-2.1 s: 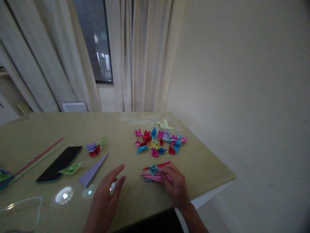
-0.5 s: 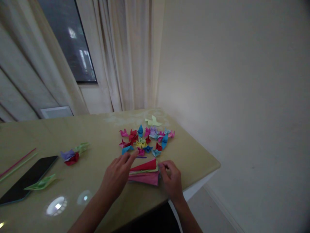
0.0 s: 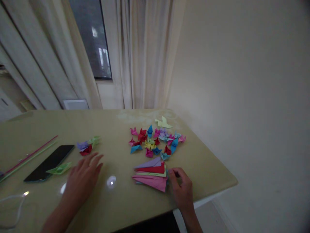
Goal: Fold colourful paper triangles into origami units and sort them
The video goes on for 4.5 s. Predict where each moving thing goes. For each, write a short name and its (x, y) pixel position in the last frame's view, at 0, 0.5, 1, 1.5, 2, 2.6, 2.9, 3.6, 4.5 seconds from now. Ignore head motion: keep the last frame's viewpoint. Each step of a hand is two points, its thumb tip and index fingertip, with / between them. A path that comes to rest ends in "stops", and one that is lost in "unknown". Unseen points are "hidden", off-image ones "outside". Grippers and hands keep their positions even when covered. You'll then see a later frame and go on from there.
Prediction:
green origami flower: (60, 170) (104, 160) (138, 153) (139, 155) stops
lavender origami flower: (83, 146) (83, 146) (83, 146) (92, 142) (110, 143) (109, 143) (120, 146) (121, 146) (128, 135)
pale green origami flower: (94, 140) (94, 140) (94, 140) (94, 140) (114, 141) (115, 142) (113, 154) (113, 154) (118, 152)
left hand: (101, 166)/(103, 158) (105, 172)/(107, 170) (125, 155)/(134, 152) (100, 145)/(101, 140) (110, 146)/(115, 143) (112, 143)/(111, 140) (120, 149)/(118, 140) (119, 147)/(118, 145) (118, 151)/(119, 147)
right hand: (171, 170)/(169, 174) (168, 170)/(168, 174) (168, 170)/(169, 175) (167, 168)/(169, 176) (168, 167)/(170, 175) (167, 167)/(169, 174) (167, 166)/(169, 173) (166, 165)/(168, 173) (169, 167)/(170, 175)

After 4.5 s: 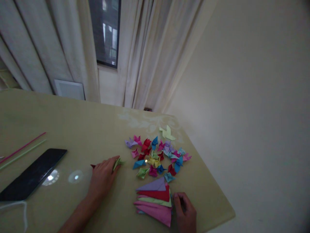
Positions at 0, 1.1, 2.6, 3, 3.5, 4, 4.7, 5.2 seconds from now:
lavender folded paper triangle: (155, 186) (155, 186) (159, 183) (155, 192) (159, 197) (159, 189) hidden hidden
pale green origami flower: (118, 162) (150, 133) (151, 137) stops
red origami flower: (93, 166) hidden (176, 184) (170, 174) stops
stack of colourful paper triangles: (156, 203) (156, 203) (160, 202) (160, 200) (168, 202) (165, 193) (166, 187) (150, 184)
left hand: (118, 163)/(119, 157) (103, 164)/(109, 153) (153, 219)/(157, 186) (148, 205)/(153, 185) (154, 203)/(162, 186) (157, 200)/(159, 182) (152, 189)/(161, 180) (157, 187)/(157, 178)
right hand: (174, 194)/(172, 200) (154, 130)/(154, 132) (180, 182)/(179, 183) (174, 175)/(174, 168) (175, 185)/(172, 180) (180, 183)/(174, 182) (178, 189)/(170, 180) (183, 198)/(177, 160)

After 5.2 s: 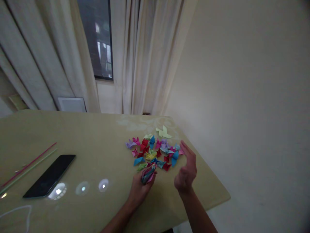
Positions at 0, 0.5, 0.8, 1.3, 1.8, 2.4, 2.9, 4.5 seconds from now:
right hand: (168, 173)/(165, 148) (151, 178)/(150, 157) (147, 186)/(147, 163) (185, 157)/(172, 148) (169, 160)/(155, 154) (138, 174)/(142, 168) (143, 169)/(146, 164) (131, 180)/(141, 172)

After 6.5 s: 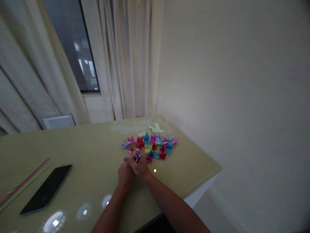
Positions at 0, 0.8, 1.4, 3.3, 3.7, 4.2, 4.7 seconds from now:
lavender folded paper triangle: hidden (143, 149) (135, 157) hidden (132, 158) hidden hidden
stack of colourful paper triangles: (138, 157) (144, 147) (137, 153) (132, 153) (132, 158) (134, 154) (134, 152)
right hand: (124, 157)/(136, 159) (138, 145)/(133, 146) (136, 148)/(129, 152) (132, 151)/(132, 153) (133, 151)/(134, 153) (133, 151)/(134, 154) (132, 151)/(131, 152)

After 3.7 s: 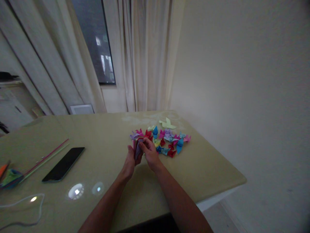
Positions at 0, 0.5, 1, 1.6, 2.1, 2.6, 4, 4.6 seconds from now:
lavender folded paper triangle: (138, 150) hidden hidden hidden hidden (140, 146) (159, 148) (159, 148)
stack of colourful paper triangles: (138, 150) (140, 145) (140, 144) (140, 144) (139, 145) (140, 145) (160, 111) (148, 115)
left hand: (131, 144)/(141, 153) (141, 147)/(142, 156) (141, 145)/(140, 157) (140, 144)/(138, 155) (141, 146)/(137, 157) (137, 142)/(141, 153) (158, 111)/(157, 117) (148, 112)/(146, 117)
right hand: (139, 142)/(140, 145) (139, 143)/(140, 145) (138, 143)/(137, 144) (138, 143)/(137, 142) (138, 143)/(137, 145) (143, 139)/(143, 143) (190, 128)/(186, 133) (198, 127)/(194, 132)

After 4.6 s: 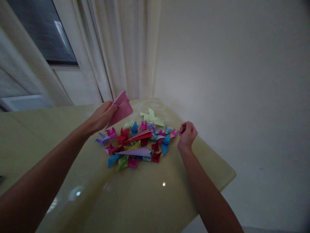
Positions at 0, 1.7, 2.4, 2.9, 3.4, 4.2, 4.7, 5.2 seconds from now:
stack of colourful paper triangles: (120, 108) (139, 143) (110, 145) (123, 118) hidden hidden (84, 154) (85, 157)
heap of colourful origami flowers: (139, 144) (137, 146) (131, 146) (133, 144) (125, 157) (110, 148) (110, 154) (109, 153)
pale green paper pinwheel: (152, 118) (152, 118) (150, 117) (147, 122) (140, 131) hidden hidden hidden
left hand: (118, 104)/(118, 111) (148, 148)/(142, 124) (116, 146)/(109, 129) (132, 134)/(123, 114) unknown
right hand: (189, 120)/(183, 126) (143, 127)/(150, 122) (149, 117)/(154, 110) (125, 129)/(126, 122) (146, 145)/(143, 130) (110, 149)/(113, 134) (136, 137)/(135, 124) unknown

